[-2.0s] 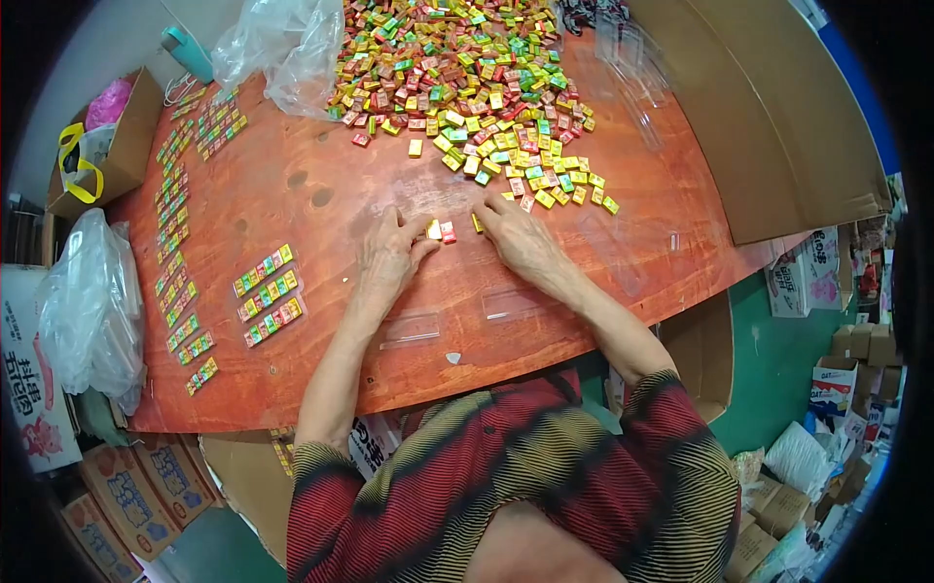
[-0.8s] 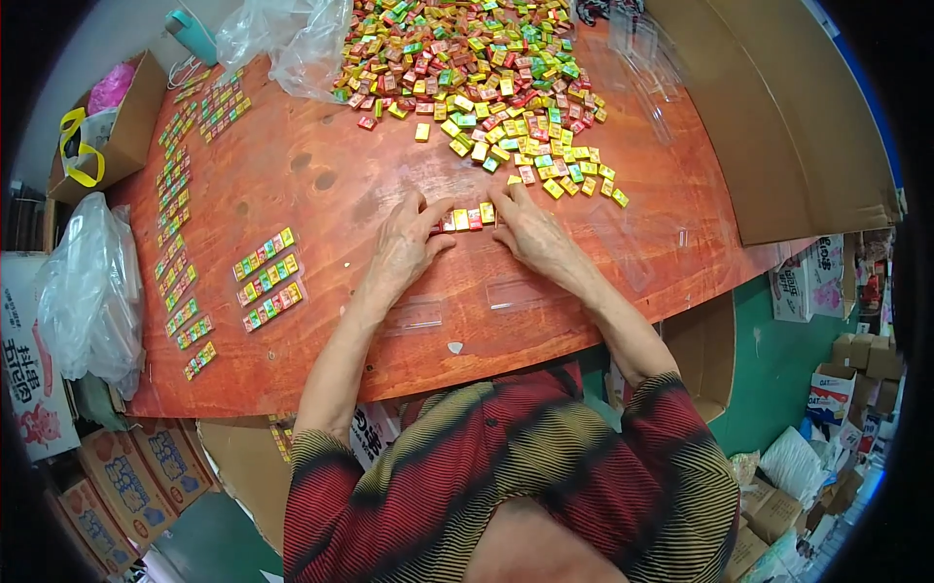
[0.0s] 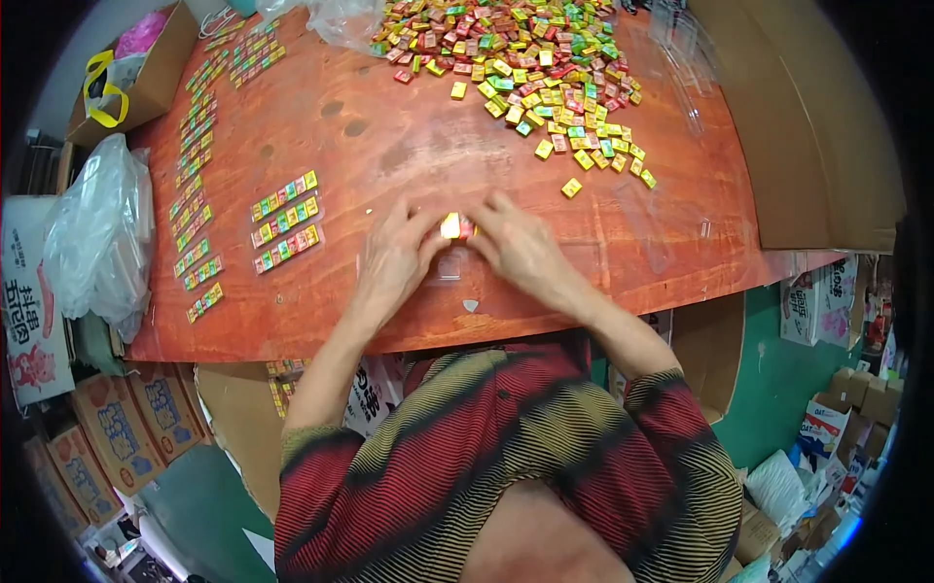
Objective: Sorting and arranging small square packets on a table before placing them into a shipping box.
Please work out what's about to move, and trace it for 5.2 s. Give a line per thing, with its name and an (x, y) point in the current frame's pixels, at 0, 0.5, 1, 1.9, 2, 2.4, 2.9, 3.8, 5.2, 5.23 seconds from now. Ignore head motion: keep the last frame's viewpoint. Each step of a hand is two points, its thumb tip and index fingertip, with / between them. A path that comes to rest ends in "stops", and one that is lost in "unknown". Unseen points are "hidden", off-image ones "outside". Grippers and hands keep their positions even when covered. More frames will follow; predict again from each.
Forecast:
clear plastic tray: (435, 270) (412, 272) (402, 265) (398, 263) (399, 261) (380, 261) (376, 265) (389, 262) (294, 257) (291, 252)
clear tray filled with packets: (287, 249) (287, 249) (287, 249) (287, 249) (287, 249) (287, 249) (287, 249) (287, 249) (285, 233) (283, 228)
clear tray filled with packets: (285, 222) (285, 222) (285, 222) (285, 222) (285, 222) (285, 222) (285, 222) (285, 222) (281, 209) (279, 204)
clear tray filled with packets: (285, 195) (285, 195) (285, 195) (285, 195) (285, 195) (285, 195) (285, 195) (285, 195) (274, 185) (272, 181)
row of red and yellow packets: (455, 226) (422, 263) (417, 259) (416, 256) (416, 256) hidden hidden (408, 256) (297, 256) (295, 251)
left hand: (446, 243)/(445, 217) (406, 287)/(399, 254) (395, 270)/(384, 241) (356, 259)/(365, 237) (356, 257)/(364, 235) (357, 258)/(367, 234) (355, 261)/(367, 234) (356, 263)/(366, 232) (331, 232)/(300, 198) (329, 226)/(299, 193)
right hand: (476, 238)/(472, 215) (477, 288)/(457, 257) (468, 264)/(468, 257) (385, 311)/(381, 301) (384, 313)/(379, 305) (382, 254)/(382, 242) (383, 263)/(377, 247) (386, 255)/(387, 241) (541, 270)/(548, 235) (544, 270)/(550, 236)

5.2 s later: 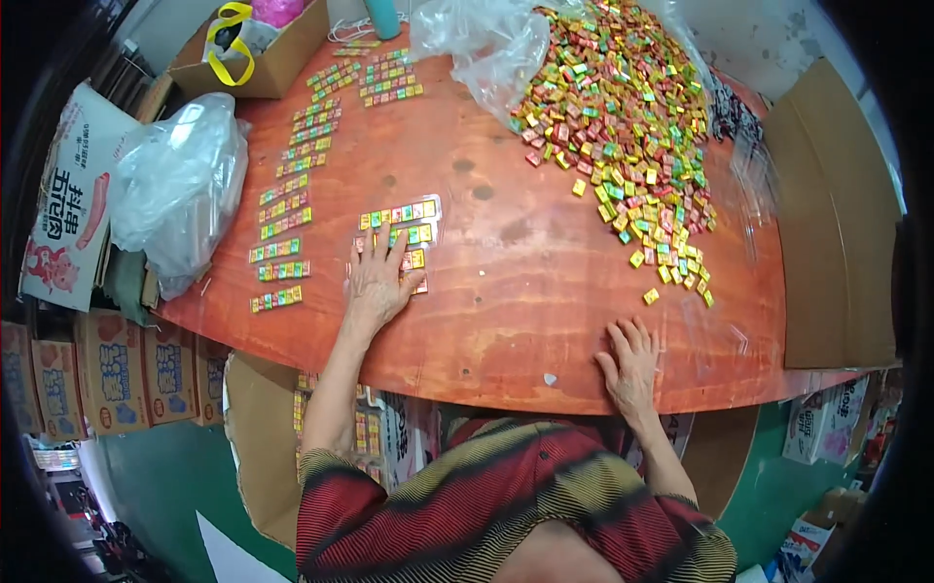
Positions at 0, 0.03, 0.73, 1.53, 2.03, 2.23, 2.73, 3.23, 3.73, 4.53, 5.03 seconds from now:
clear plastic tray: (391, 287) (390, 281) (370, 158) stops
clear tray filled with packets: (391, 262) (390, 257) (371, 144) hidden hidden hidden hidden hidden (365, 142) stops
clear tray filled with packets: (395, 239) (394, 233) (376, 128) hidden hidden hidden hidden hidden (370, 127) stops
clear tray filled with packets: (398, 214) (397, 210) (380, 113) hidden hidden hidden hidden hidden (377, 112) stops
clear plastic tray: (628, 347) (628, 347) (628, 347) (604, 327) (543, 319) (556, 322) (556, 322) (514, 319) stops
clear plastic tray: (698, 340) (698, 340) (698, 340) (673, 344) (620, 334) (620, 334) (615, 332) (617, 347) (617, 347) (617, 347) (596, 341)
clear plastic tray: (728, 338) (728, 338) (728, 338) (728, 338) (711, 341) (693, 340) (693, 340) (691, 343) (708, 347) stops
clear plastic tray: hidden hidden (751, 233) (751, 233) (751, 233) (751, 233) (747, 284) (731, 345) (720, 336) stops
row of red and yellow packets: (394, 287) (393, 282) (371, 160) hidden hidden hidden hidden hidden (365, 158) stops
left hand: (423, 274)/(402, 233) (422, 269)/(402, 228) (383, 155)/(372, 130) (564, 355)/(569, 317) (507, 333)/(510, 309) (532, 343)/(537, 310) (581, 353)/(599, 322) (542, 351)/(547, 309) (544, 264)/(546, 226) (553, 259)/(560, 228) (524, 321)/(527, 289)
right hand: (602, 358)/(614, 329) (603, 358)/(616, 329) (597, 373)/(612, 344) (660, 354)/(671, 340) (696, 344)/(699, 337) (718, 289)/(727, 281) (740, 310)/(741, 302) (689, 361)/(700, 341) (623, 300)/(623, 273) (597, 250)/(591, 222) (569, 317)/(569, 303)

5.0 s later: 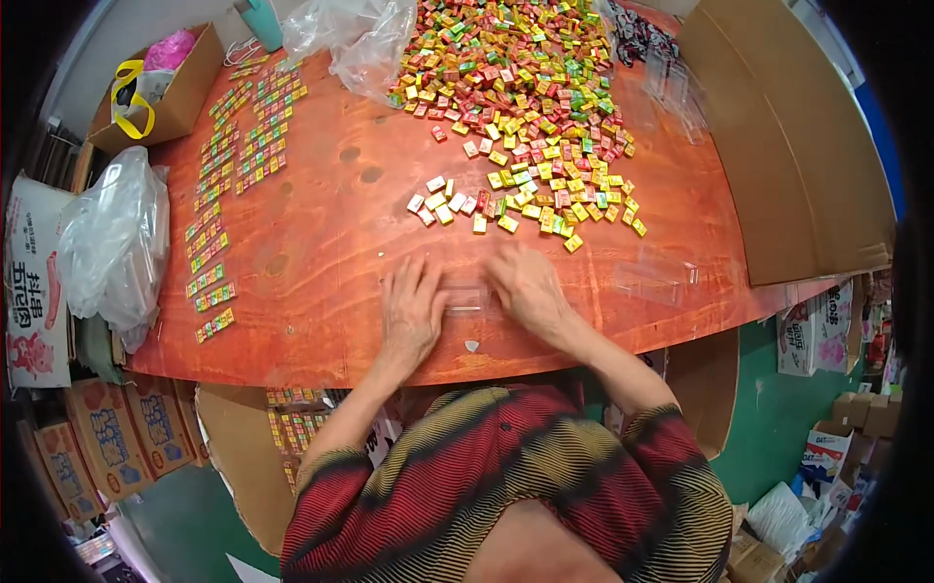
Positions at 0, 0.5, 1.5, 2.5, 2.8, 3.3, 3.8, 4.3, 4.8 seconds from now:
row of red and yellow packets: hidden hidden (410, 237) (421, 244) (435, 238) (464, 241) stops
left hand: (445, 293)/(440, 261) (443, 245)/(442, 223) (410, 248)/(407, 231) (431, 262)/(423, 225) (446, 255)/(439, 222) (469, 259)/(465, 228) (483, 260)/(482, 238) (470, 261)/(469, 235) (470, 260)/(470, 237)
right hand: (490, 280)/(487, 265) (492, 221)/(480, 213) (459, 225)/(459, 221) (456, 252)/(437, 226) (490, 237)/(476, 218) (514, 241)/(509, 223) (540, 248)/(532, 233) (514, 246)/(519, 236) (534, 235)/(535, 226)

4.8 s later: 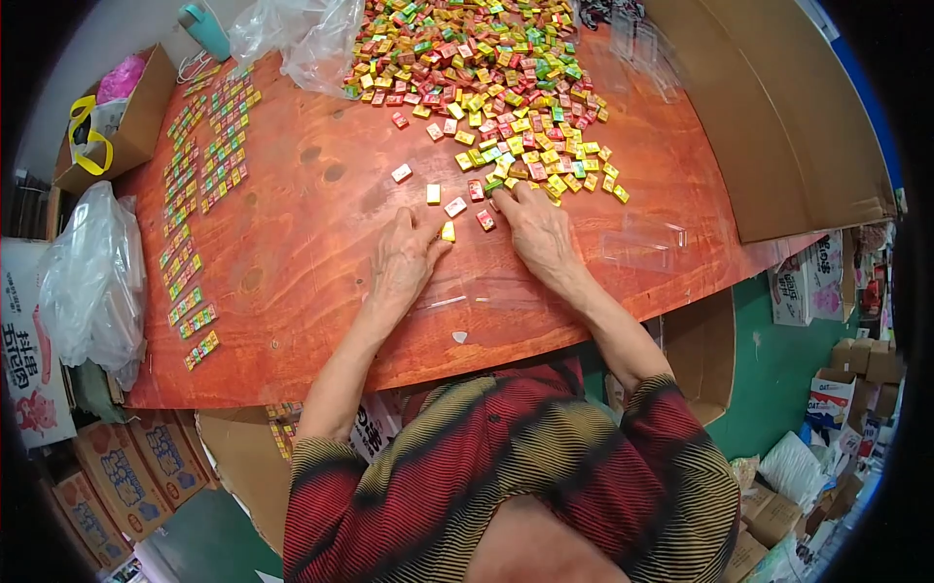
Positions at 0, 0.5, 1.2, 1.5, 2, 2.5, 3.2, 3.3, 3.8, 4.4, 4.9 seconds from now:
clear plastic tray: (423, 299) (423, 299) (423, 299) (423, 299) (423, 299) (423, 299) (423, 299) (423, 299) (418, 298) (411, 298) (382, 294)
clear plastic tray: (514, 291) (514, 291) (514, 291) (514, 291) (514, 291) (514, 291) (514, 291) (514, 291) (514, 293) (514, 295) (488, 279)
row of red and yellow packets: (442, 232) (461, 229) (467, 228) (469, 227) (471, 229) (476, 230) (464, 241) (457, 250) (420, 292) (411, 295) (382, 294)
left hand: (448, 248)/(445, 223) (462, 244)/(458, 220) (460, 246)/(458, 220) (458, 246)/(457, 220) (460, 249)/(457, 221) (460, 249)/(460, 218) (455, 255)/(461, 228) (448, 263)/(452, 236) (412, 315)/(402, 283) (370, 315)/(328, 282) (447, 332)/(431, 280)
right hand: (511, 214)/(511, 204) (508, 216)/(509, 209) (523, 243)/(524, 224) (502, 231)/(502, 209) (503, 244)/(501, 219) (539, 233)/(538, 207) (483, 256)/(473, 229) (476, 265)/(467, 239) (465, 292)/(450, 274) (481, 286)/(474, 265) (493, 309)/(486, 285)

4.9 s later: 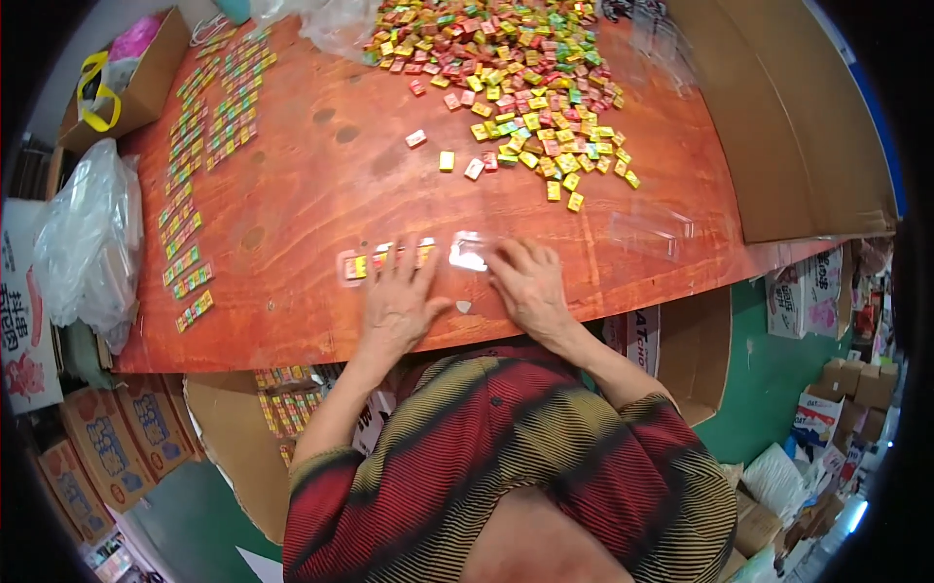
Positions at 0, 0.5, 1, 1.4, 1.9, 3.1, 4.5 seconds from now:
clear plastic tray: (387, 261) (333, 263) stops
clear plastic tray: (496, 254) (488, 273) stops
row of red and yellow packets: (387, 261) (333, 264) stops
row of red, yellow and green packets: hidden hidden hidden (454, 183) (472, 185) (489, 199) (509, 199)
left hand: (450, 304)/(438, 249) (429, 174)/(427, 139) (435, 194)/(437, 174) (464, 203)/(460, 166) (464, 205)/(464, 167) (491, 218)/(493, 190) (492, 215)/(496, 185)
right hand: (499, 283)/(494, 258) (478, 177)/(472, 159) (470, 178)/(458, 160) (518, 183)/(501, 161) (516, 192)/(507, 177) (531, 185)/(522, 166) (565, 216)/(568, 199)

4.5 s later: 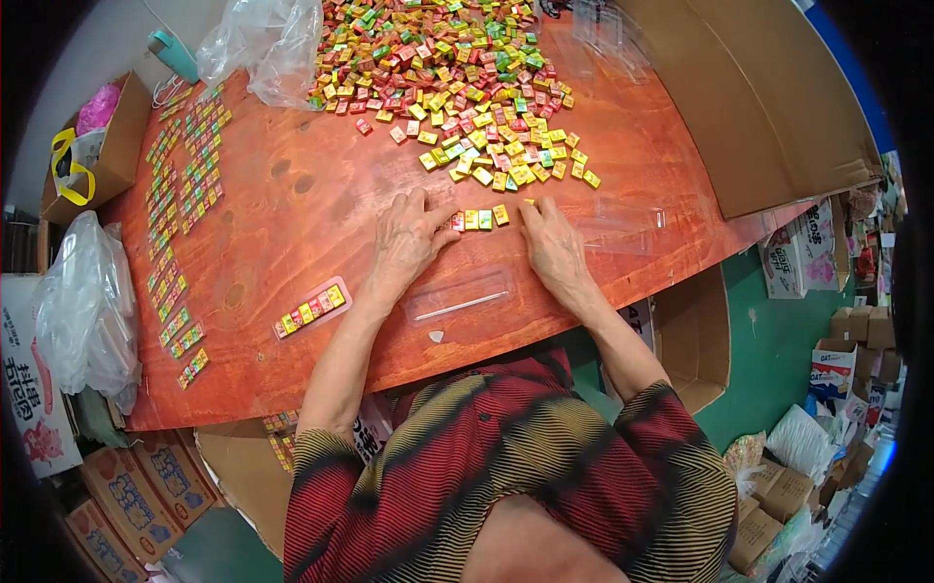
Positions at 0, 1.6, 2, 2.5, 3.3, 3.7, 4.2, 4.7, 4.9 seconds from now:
clear plastic tray: (311, 309) (311, 309) (311, 309) (311, 309) (311, 309) (311, 309) (299, 312) (207, 248) (207, 237)
clear plastic tray: (460, 297) (460, 297) (460, 297) (460, 297) (458, 298) (452, 299) (335, 335) (225, 265) (224, 257)
row of red and yellow packets: (311, 310) (311, 310) (311, 310) (311, 310) (311, 310) (311, 310) (299, 313) (207, 248) (207, 237)
row of red, yellow and green packets: (470, 220) (469, 227) (467, 229) (465, 223) (463, 298) (456, 298) (340, 332) (228, 262) (226, 255)
left hand: (455, 239)/(454, 209) (454, 248)/(454, 215) (444, 254)/(445, 216) (453, 243)/(457, 216) (478, 343)/(459, 285) (476, 349)/(451, 288) (381, 336)/(337, 301) (247, 263)/(230, 234) (246, 259)/(231, 243)
right hand: (529, 227)/(529, 210) (517, 231)/(507, 203) (522, 228)/(517, 204) (494, 235)/(486, 214) (493, 347)/(494, 281) unknown

